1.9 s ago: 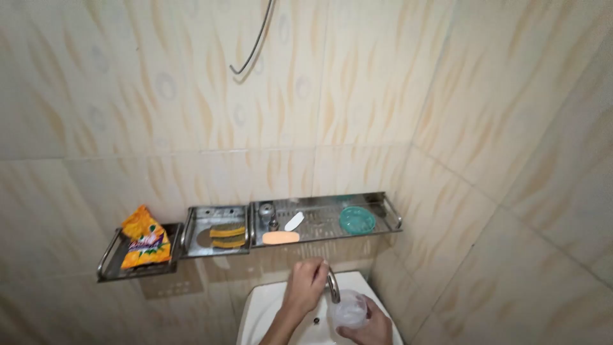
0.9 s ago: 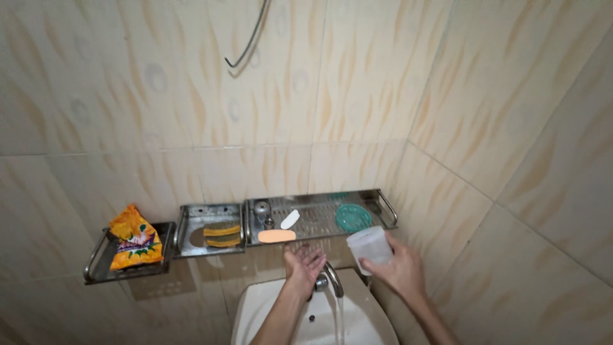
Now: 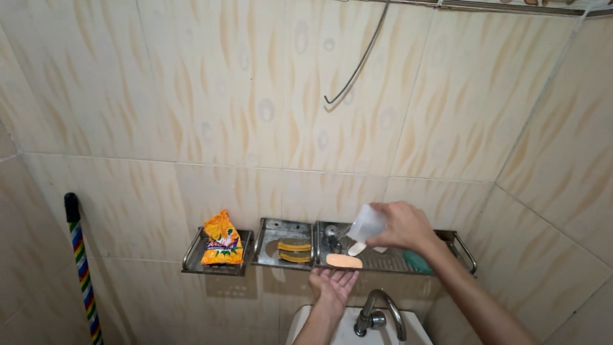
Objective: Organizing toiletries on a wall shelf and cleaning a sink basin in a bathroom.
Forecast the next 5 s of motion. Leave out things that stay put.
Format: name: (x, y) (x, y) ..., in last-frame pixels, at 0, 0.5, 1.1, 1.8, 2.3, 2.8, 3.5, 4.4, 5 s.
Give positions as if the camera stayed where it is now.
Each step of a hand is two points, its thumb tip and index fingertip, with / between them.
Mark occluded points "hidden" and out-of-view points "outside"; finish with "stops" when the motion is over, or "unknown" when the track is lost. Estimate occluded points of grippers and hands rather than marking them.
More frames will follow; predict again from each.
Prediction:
translucent plastic cup: (367, 224) (417, 250) outside hidden hidden (452, 328) (369, 225) (415, 220) (421, 283)
chrome tap knob: (331, 232) (331, 232) (331, 232) (331, 232) (331, 232) (331, 232) hidden (372, 237) (382, 307)
left hand: (317, 266)/(337, 259) (354, 295)/(370, 297) (371, 344)/(363, 317) (366, 335)/(361, 308) (364, 324)/(363, 316) (354, 277)/(360, 262) (346, 247)/(342, 231) (365, 225)/(381, 233) (382, 292)/(392, 309)
right hand: (371, 245)/(374, 207) (409, 267)/(430, 238) outside unknown

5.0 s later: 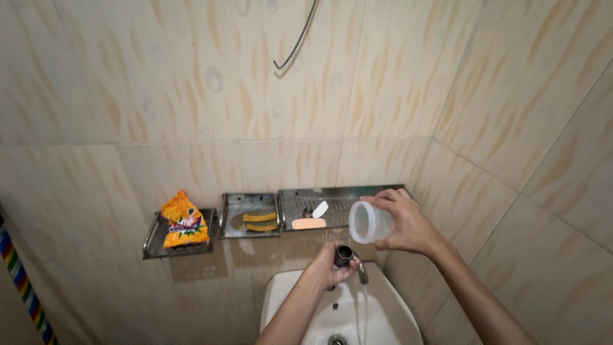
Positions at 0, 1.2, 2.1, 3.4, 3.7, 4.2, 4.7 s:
translucent plastic cup: (370, 222) (376, 318) (357, 307) (350, 308) (340, 304) (363, 315) (357, 313)
chrome tap knob: (343, 255) (322, 300) (330, 295) (325, 331) (319, 332) (323, 308) (340, 284)
left hand: (342, 243)/(351, 255) (330, 300)/(325, 300) (337, 303)/(330, 289) (316, 323)/(331, 331) (311, 323)/(326, 332) (333, 309)/(321, 303) (344, 296)/(338, 279)
right hand: (379, 246)/(361, 198) (366, 331)/(384, 304) (352, 322)/(366, 294) (358, 330)/(344, 288) (355, 322)/(332, 286) (358, 335)/(368, 302) (350, 329)/(363, 303)

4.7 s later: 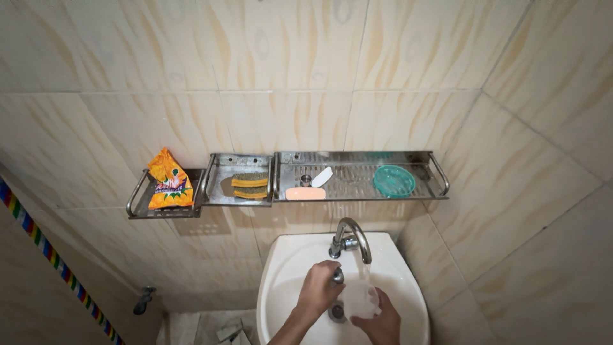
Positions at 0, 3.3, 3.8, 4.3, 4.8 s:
translucent plastic cup: (361, 300) (401, 231) (279, 165) (258, 155) (239, 153)
chrome tap knob: (337, 276) (358, 174) stops
yellow-green scrub sponges: (249, 187) (249, 187) (258, 194) (263, 187) (234, 161)
left hand: (342, 286)/(339, 267) (315, 171)/(312, 167) (253, 201)/(246, 187) (265, 179)/(258, 172) (239, 158)/(234, 159)
right hand: (350, 316)/(369, 289) (379, 239)/(411, 211) (268, 178)/(287, 146) (263, 179)/(271, 133) (241, 174)/(249, 133)

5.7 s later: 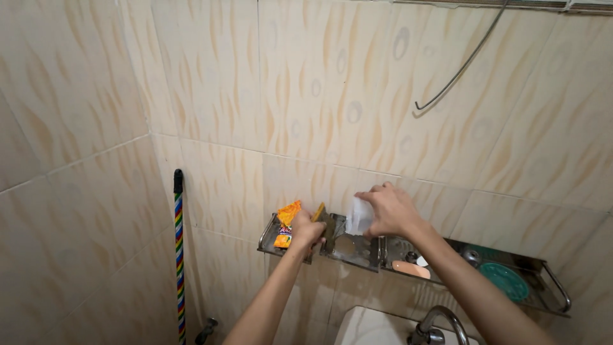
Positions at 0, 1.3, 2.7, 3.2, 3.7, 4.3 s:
translucent plastic cup: (360, 217) outside hidden hidden (334, 198) (311, 194)
yellow-green scrub sponges: (323, 220) (363, 238) stops
orange detergent packet: (286, 225) (286, 225) (286, 225) (286, 225) (302, 220) (308, 223)
left hand: (323, 224)/(321, 226) (400, 293)/(403, 279) (397, 302)/(396, 297) (315, 229)/(313, 214) (311, 226)/(296, 218) (317, 221)/(298, 211)
right hand: (370, 237)/(360, 195) outside unknown

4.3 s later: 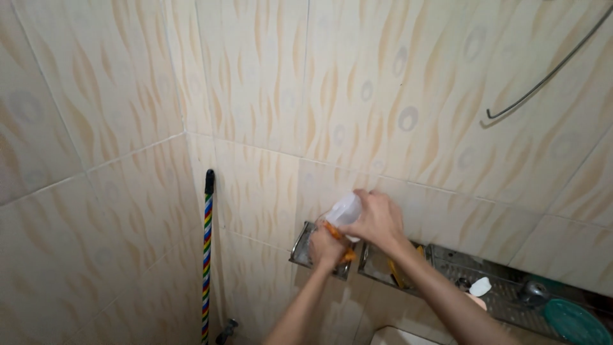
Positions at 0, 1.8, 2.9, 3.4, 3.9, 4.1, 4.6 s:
translucent plastic cup: (345, 213) outside outside outside outside (488, 306) (328, 214)
left hand: (348, 240)/(327, 226) (355, 249)/(321, 221) outside outside (417, 296)/(407, 304) (368, 256)/(359, 260) (286, 244)/(286, 235)
right hand: (342, 231)/(357, 194) outside outside outside outside (466, 319)/(518, 287) (326, 232)/(339, 191)

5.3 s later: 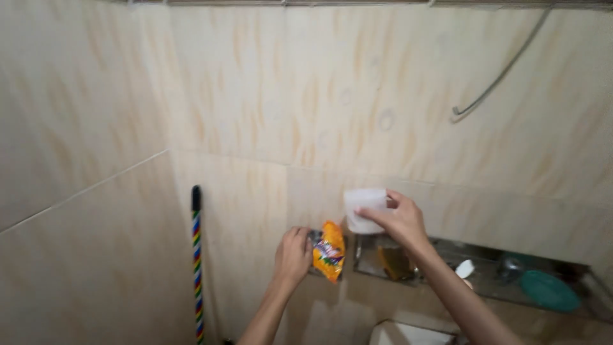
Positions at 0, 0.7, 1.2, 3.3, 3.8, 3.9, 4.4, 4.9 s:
translucent plastic cup: (365, 210) (426, 220) outside hidden outside outside outside outside
orange detergent packet: (329, 252) (326, 243) stops
left hand: (307, 240)/(307, 231) (365, 242)/(368, 233) outside (520, 306)/(518, 274) (542, 303)/(544, 275) (535, 305)/(540, 281) outside outside
right hand: (360, 211)/(374, 197) (431, 245)/(418, 203) outside unknown

